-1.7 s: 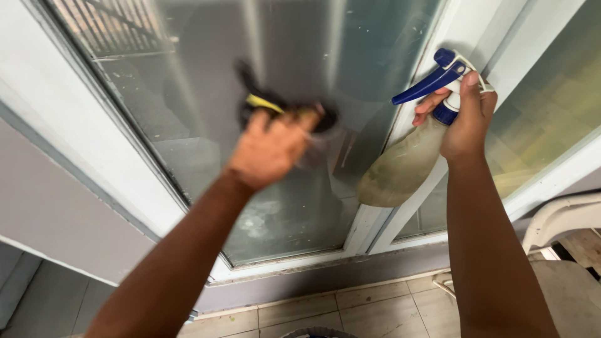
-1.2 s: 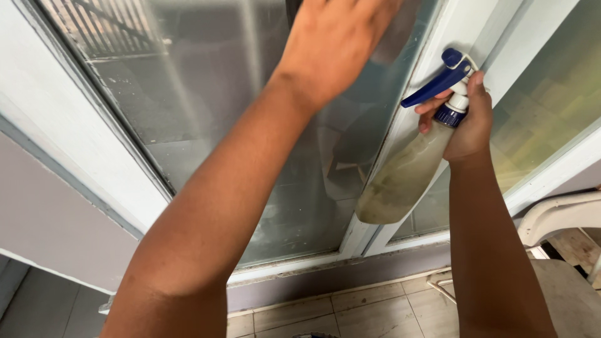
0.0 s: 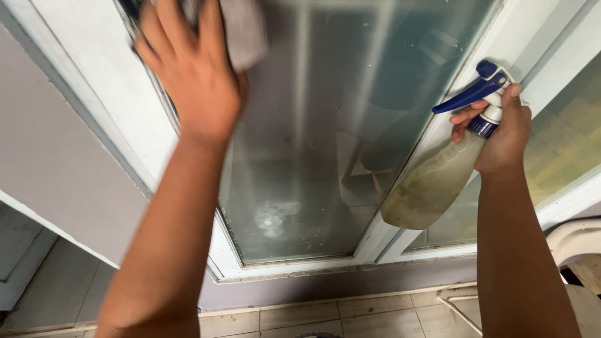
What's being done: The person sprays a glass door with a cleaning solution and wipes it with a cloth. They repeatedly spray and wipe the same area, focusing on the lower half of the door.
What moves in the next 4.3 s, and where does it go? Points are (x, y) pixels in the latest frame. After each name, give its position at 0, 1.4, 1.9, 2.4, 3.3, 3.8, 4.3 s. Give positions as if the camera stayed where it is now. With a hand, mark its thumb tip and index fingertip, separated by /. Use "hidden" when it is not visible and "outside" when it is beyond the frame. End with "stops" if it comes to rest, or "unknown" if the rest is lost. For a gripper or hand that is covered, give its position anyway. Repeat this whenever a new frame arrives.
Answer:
black, yellow and grey cleaning cloth: (214, 26) hidden outside (307, 123) (239, 237) (239, 33) hidden

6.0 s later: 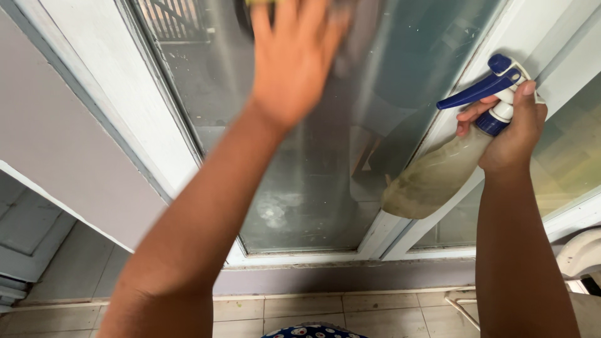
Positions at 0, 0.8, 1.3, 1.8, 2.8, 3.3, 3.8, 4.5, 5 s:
black, yellow and grey cleaning cloth: (305, 21) (305, 202) (365, 6) (410, 9) (326, 204) (367, 141) (454, 4) (353, 195) (337, 186)
left hand: (335, 37)/(339, 20) (307, 218)/(319, 209) (337, 13)/outside (383, 27)/outside (325, 219)/(330, 214) unknown

